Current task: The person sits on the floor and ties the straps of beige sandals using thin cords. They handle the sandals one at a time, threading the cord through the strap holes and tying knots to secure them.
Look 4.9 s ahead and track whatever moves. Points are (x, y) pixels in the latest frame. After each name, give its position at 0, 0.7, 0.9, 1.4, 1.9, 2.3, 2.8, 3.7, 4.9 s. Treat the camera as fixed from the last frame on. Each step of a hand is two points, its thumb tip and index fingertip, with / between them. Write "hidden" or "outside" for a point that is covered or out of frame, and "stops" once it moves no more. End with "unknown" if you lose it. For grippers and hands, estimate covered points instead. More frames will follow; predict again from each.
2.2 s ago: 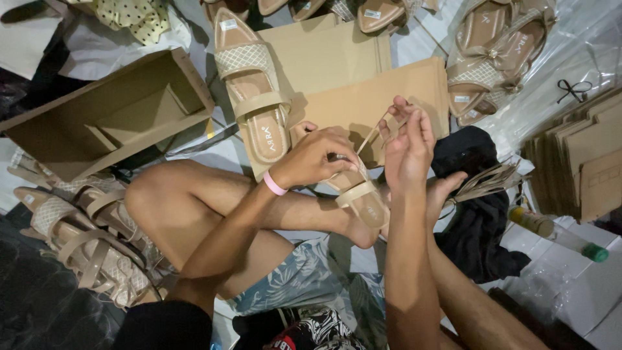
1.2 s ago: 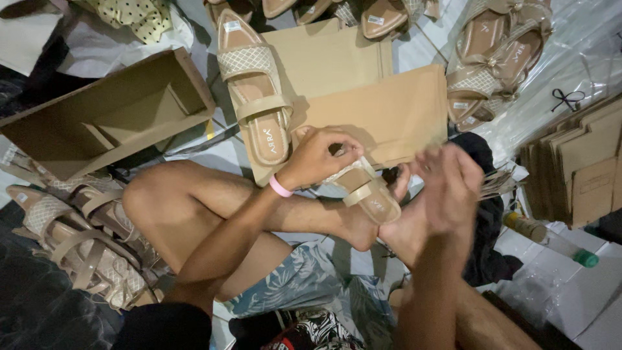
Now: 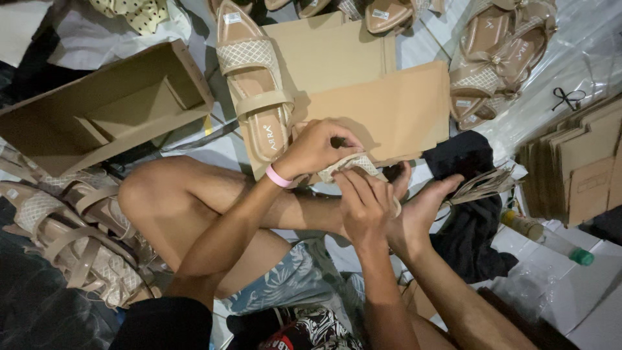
beige sandal with woven strap: (348, 171) (350, 177) (350, 179) (349, 181) (341, 179) stops
thin beige cord: (358, 161) (358, 155) (375, 164) (379, 176) (353, 158) (359, 189) (349, 158) (344, 158) (344, 163)
left hand: (357, 153)/(357, 147) (355, 153)/(355, 148) (357, 152)/(356, 149) (352, 151)/(354, 148) (350, 147)/(346, 146) (343, 150)/(342, 148) (339, 152)/(345, 141) (341, 153)/(337, 147) (336, 156)/(334, 147)
right hand: (344, 183)/(339, 172) (365, 160)/(370, 152) (390, 162)/(389, 161) (415, 207)/(429, 206) (354, 165)/(355, 158) (353, 177)/(351, 184) (349, 171)/(355, 158) (350, 165)/(351, 153) (357, 168)/(349, 157)

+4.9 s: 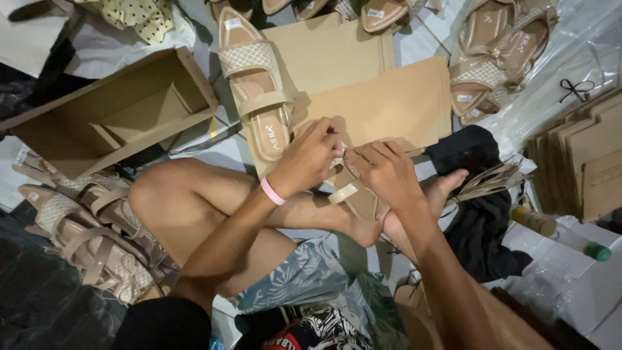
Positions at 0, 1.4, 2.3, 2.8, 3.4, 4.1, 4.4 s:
beige sandal with woven strap: (340, 176) (327, 189) (329, 194) (330, 195) (330, 189) (329, 158) (329, 162)
thin beige cord: (346, 161) (342, 183) (342, 182) (342, 186) (343, 180) (347, 149) (347, 156)
left hand: (337, 154)/(335, 146) (331, 180)/(331, 171) (338, 167)/(336, 165) (337, 165)/(332, 155) (332, 163)/(332, 143) (340, 127)/(339, 122) (337, 125)/(335, 120)
right hand: (359, 166)/(351, 155) (342, 185)/(345, 179) (345, 190)/(347, 181) (346, 197)/(348, 189) (345, 190)/(348, 184) (348, 161)/(350, 157) (351, 169)/(355, 165)

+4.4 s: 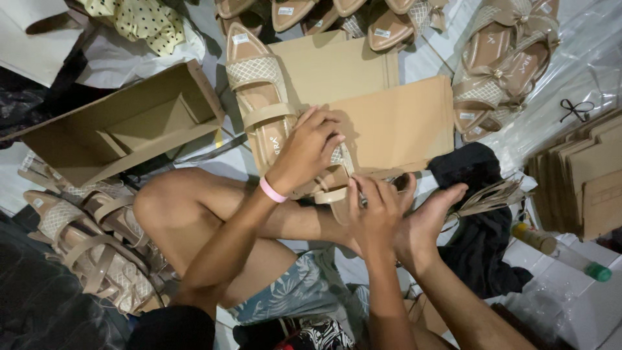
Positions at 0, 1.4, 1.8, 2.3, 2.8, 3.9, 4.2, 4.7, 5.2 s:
thin beige cord: (350, 169) (382, 150) (394, 153) (397, 159) (353, 155) (344, 160) (343, 154) (350, 155) (338, 156)
left hand: (341, 139)/(339, 134) (351, 175)/(349, 167) (351, 176)/(348, 168) (350, 177)/(347, 170) (332, 155)/(336, 139) (330, 163)/(340, 143) (335, 160)/(345, 143) (327, 160)/(345, 131) (301, 156)/(316, 140)
right hand: (353, 182)/(357, 178) (397, 152)/(387, 143) (428, 143)/(421, 132) (437, 141)/(436, 132) (364, 163)/(368, 155) (352, 167)/(353, 157) (350, 160)/(351, 150) (346, 165)/(360, 136) (339, 167)/(353, 142)

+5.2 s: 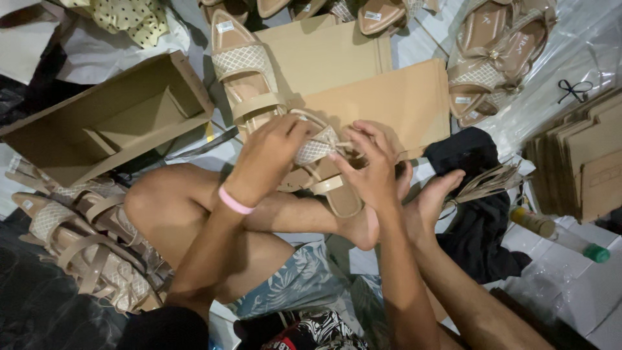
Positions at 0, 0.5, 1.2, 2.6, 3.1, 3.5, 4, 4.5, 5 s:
left hand: (293, 147)/(308, 130) (301, 153)/(309, 134) (300, 155)/(309, 137) (326, 164)/(334, 152) (320, 166)/(322, 159) (319, 155)/(313, 152) (323, 154)/(316, 158) (327, 152)/(320, 151) (328, 152)/(321, 154)
right hand: (333, 156)/(346, 130) (340, 158)/(343, 141) (331, 154)/(335, 135) (337, 149)/(335, 135) (335, 151)/(335, 138) stops

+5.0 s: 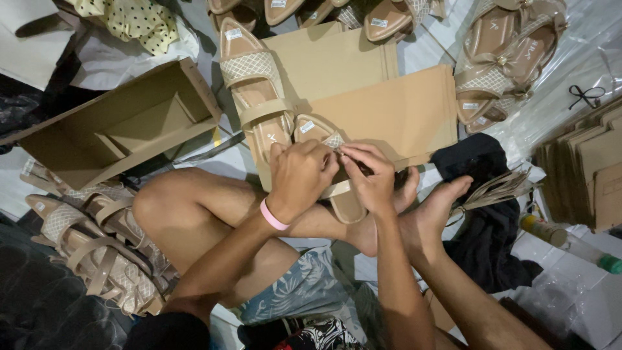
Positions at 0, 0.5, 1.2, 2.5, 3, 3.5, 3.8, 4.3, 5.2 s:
left hand: (334, 157)/(327, 160) (327, 163)/(334, 149) (328, 152)/(332, 146) (325, 156)/(333, 150) (334, 158)/(338, 148) (341, 159)/(340, 142) (334, 162)/(333, 143) (333, 164)/(333, 141) (332, 142)/(327, 145)
right hand: (345, 159)/(344, 148) (348, 158)/(348, 144) (346, 158)/(348, 144) (351, 165)/(349, 149) (349, 158)/(344, 143) (348, 156)/(345, 151) (352, 153)/(347, 151) (353, 146)/(355, 141) (336, 158)/(339, 142)

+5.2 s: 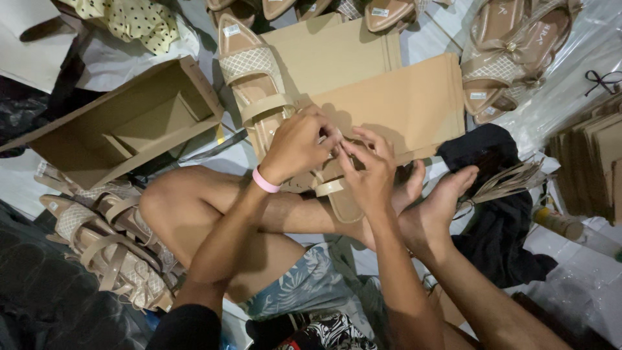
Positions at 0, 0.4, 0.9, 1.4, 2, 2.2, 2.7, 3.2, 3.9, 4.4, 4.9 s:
thin beige cord: (339, 144) (344, 146) (339, 146) (336, 158) stops
left hand: (336, 137)/(331, 139) (335, 136)/(325, 137) (328, 154)/(326, 138) (325, 166)/(323, 153) (327, 158)/(329, 154) (329, 159)/(330, 153) (326, 162)/(331, 154) (324, 150)/(326, 142) (328, 156)/(324, 153) (333, 159)/(329, 156) (336, 153)/(332, 147)
right hand: (341, 152)/(343, 136) (343, 156)/(355, 138) (346, 157)/(347, 147) (346, 165)/(359, 155) (356, 157)/(359, 162) (351, 159)/(350, 160) (352, 160)/(352, 159) (354, 159)/(354, 157) (355, 160)/(356, 154) (350, 158)/(353, 156) (345, 160)/(351, 156)

